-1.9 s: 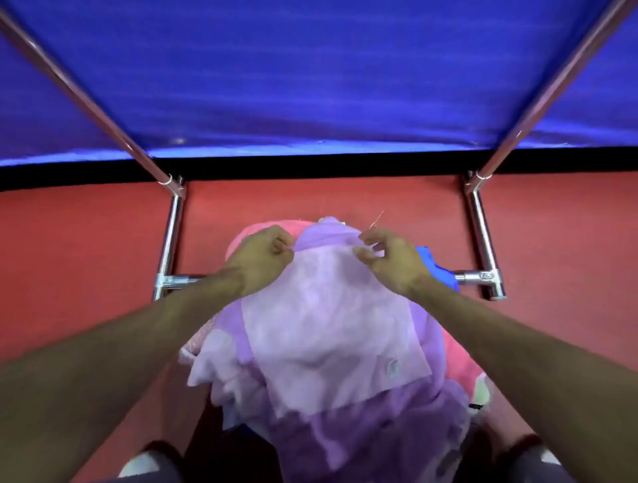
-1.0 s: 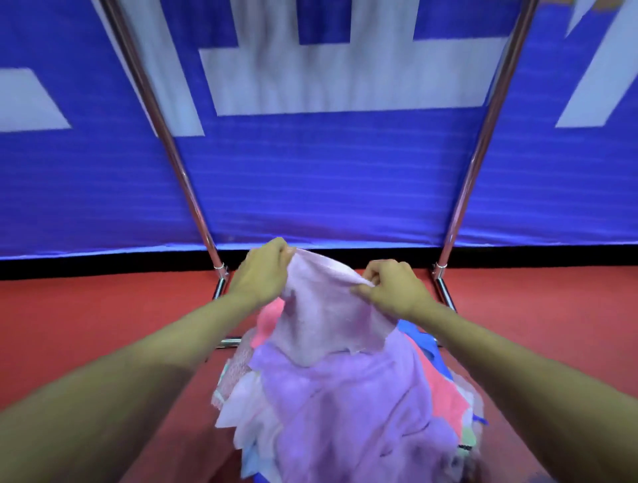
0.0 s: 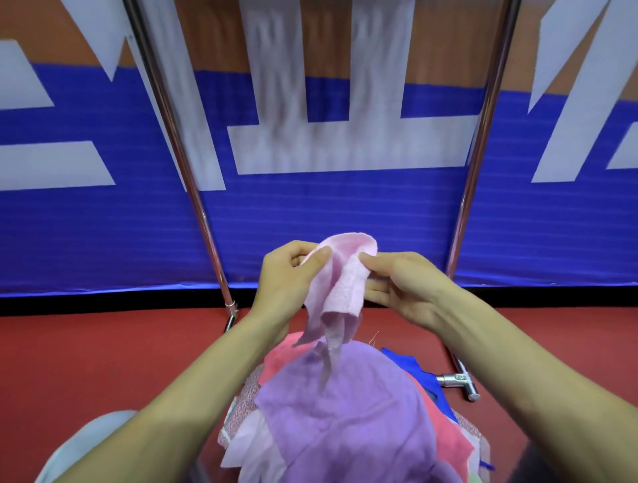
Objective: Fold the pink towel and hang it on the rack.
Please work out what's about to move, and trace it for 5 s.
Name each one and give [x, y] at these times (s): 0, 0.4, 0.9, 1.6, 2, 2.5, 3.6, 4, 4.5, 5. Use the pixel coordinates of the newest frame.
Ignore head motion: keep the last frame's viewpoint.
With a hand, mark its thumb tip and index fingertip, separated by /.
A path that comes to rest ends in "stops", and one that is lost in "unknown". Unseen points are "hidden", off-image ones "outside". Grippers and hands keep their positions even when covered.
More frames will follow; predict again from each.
small pale pink towel: [337, 294] [350, 320] [326, 345] [318, 322] [340, 337] [327, 333] [360, 300] [294, 270] outside outside
left hand: [326, 249]/[329, 255] [367, 284]/[364, 248] [325, 282]/[332, 262] [289, 276]/[305, 257] [299, 276]/[303, 281] [328, 282]/[328, 275] [360, 273]/[358, 275] [357, 251]/[340, 207] [186, 63]/[185, 28] outside
right hand: [356, 259]/[345, 266] [356, 261]/[344, 263] [359, 283]/[364, 271] [358, 289]/[367, 290] [374, 265]/[371, 274] [344, 277]/[339, 282] [397, 223]/[388, 214] [356, 233]/[346, 195] outside outside

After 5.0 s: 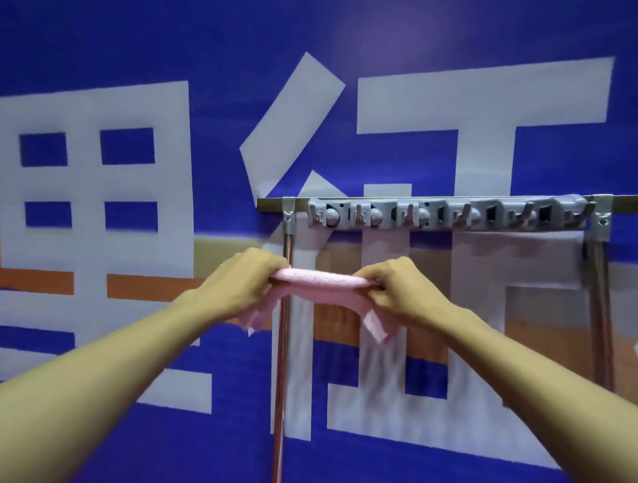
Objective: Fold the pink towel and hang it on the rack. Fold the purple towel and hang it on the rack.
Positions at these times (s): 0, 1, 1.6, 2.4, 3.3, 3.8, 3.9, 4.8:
small pale pink towel: [322, 286] [310, 237] [318, 261] hidden hidden hidden hidden hidden
left hand: [280, 283]/[280, 288] [295, 241]/[301, 235] [325, 362]/[320, 315] outside outside outside outside outside
right hand: [371, 290]/[349, 287] [329, 248]/[325, 248] [400, 383]/[384, 355] outside outside outside outside outside

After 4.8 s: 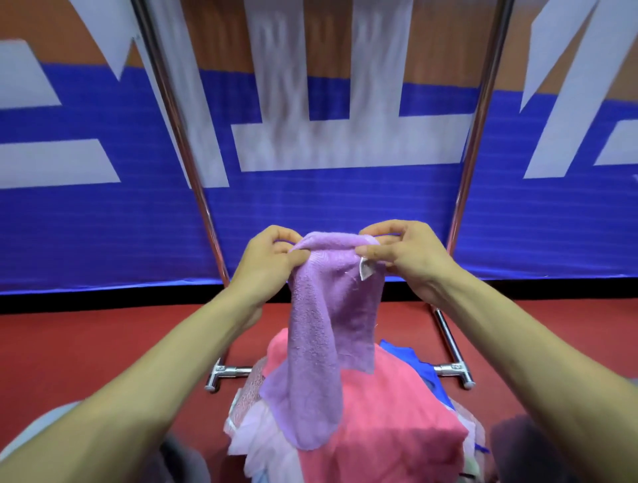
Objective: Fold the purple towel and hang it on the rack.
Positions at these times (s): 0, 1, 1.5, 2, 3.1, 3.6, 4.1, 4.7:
long purple towel: [324, 324] [321, 333] [327, 334] [330, 336] [319, 329] [327, 330] [333, 275] hidden
left hand: [307, 257]/[306, 244] [268, 216]/[273, 227] [265, 231]/[271, 234] [329, 249]/[332, 251] [301, 236]/[301, 237] [292, 249]/[284, 245] [285, 164]/[276, 172] unknown
right hand: [355, 256]/[359, 240] [353, 311]/[365, 300] [358, 281]/[364, 286] [356, 260]/[363, 248] [362, 296]/[374, 294] [373, 249]/[374, 244] [403, 138]/[392, 143] unknown

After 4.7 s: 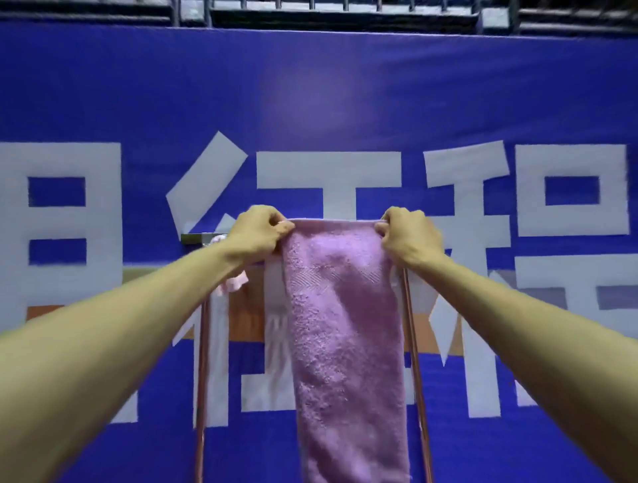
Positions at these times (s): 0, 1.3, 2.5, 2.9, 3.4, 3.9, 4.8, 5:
long purple towel: [346, 359] [327, 426] [335, 420] [325, 424] [331, 473] outside [294, 346] [274, 334]
left hand: [289, 223]/[287, 235] [315, 286]/[335, 289] [331, 275]/[333, 290] [296, 280]/[297, 281] [323, 431]/[328, 435] [318, 423]/[331, 427] [294, 329]/[286, 336] [270, 345]/[273, 353]
right hand: [385, 220]/[387, 224] [327, 283]/[327, 293] [352, 277]/[344, 290] [318, 384]/[316, 379] [322, 342]/[324, 346] [338, 368]/[339, 383] [299, 302]/[293, 317] [288, 283]/[286, 300]

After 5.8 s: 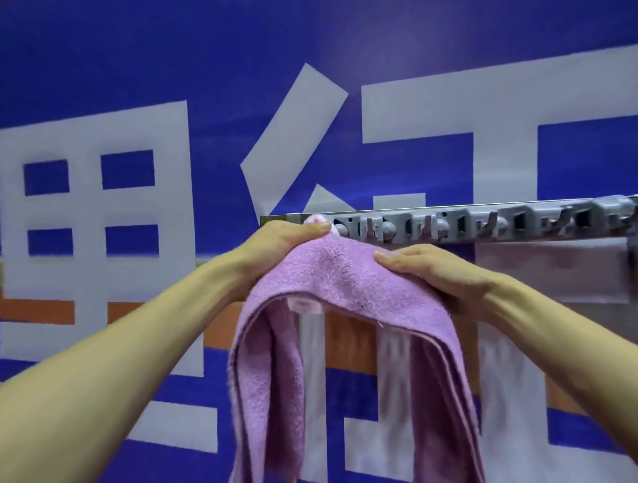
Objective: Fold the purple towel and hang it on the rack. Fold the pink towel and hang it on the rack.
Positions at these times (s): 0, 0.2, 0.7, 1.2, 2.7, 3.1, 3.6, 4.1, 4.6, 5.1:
long purple towel: [344, 277] [332, 211] [310, 219] [332, 331] outside stops
left hand: [329, 226]/[337, 240] [319, 173]/[323, 198] [308, 222]/[302, 230] [315, 248]/[315, 253] outside outside unknown
right hand: [373, 260]/[366, 283] [357, 191]/[348, 210] [350, 206]/[353, 214] [350, 259]/[345, 255] outside outside unknown

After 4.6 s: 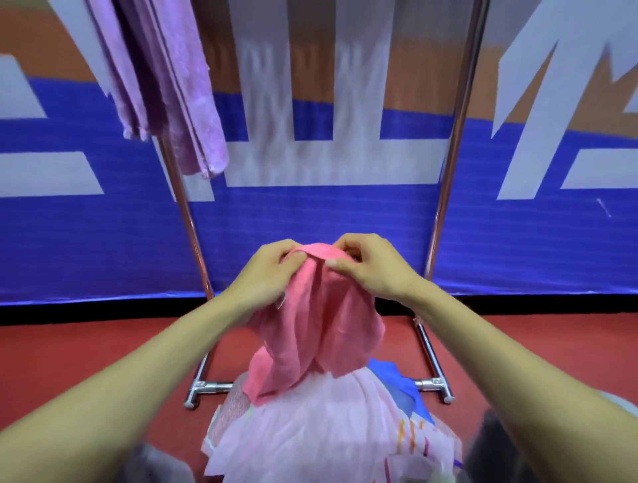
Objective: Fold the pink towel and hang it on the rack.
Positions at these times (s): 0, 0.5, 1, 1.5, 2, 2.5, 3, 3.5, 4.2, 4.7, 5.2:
long coral pink towel: [317, 319] [303, 307] [306, 317] [314, 317] [301, 347] [305, 357] [320, 339] [317, 328] [304, 272] [295, 56] outside
left hand: [303, 250]/[310, 260] [269, 230]/[274, 233] [292, 257]/[289, 267] [298, 273]/[297, 279] [305, 263]/[306, 272] [305, 284]/[313, 282] [312, 310]/[332, 292] [297, 270]/[292, 274] [282, 175]/[266, 170] outside unknown
right hand: [326, 262]/[329, 261] [330, 270]/[350, 280] [369, 228]/[359, 226] [396, 230]/[391, 220] [330, 274]/[326, 269] [315, 302]/[312, 280] [355, 268]/[338, 269] [367, 259]/[348, 257] [382, 180]/[367, 177] outside outside

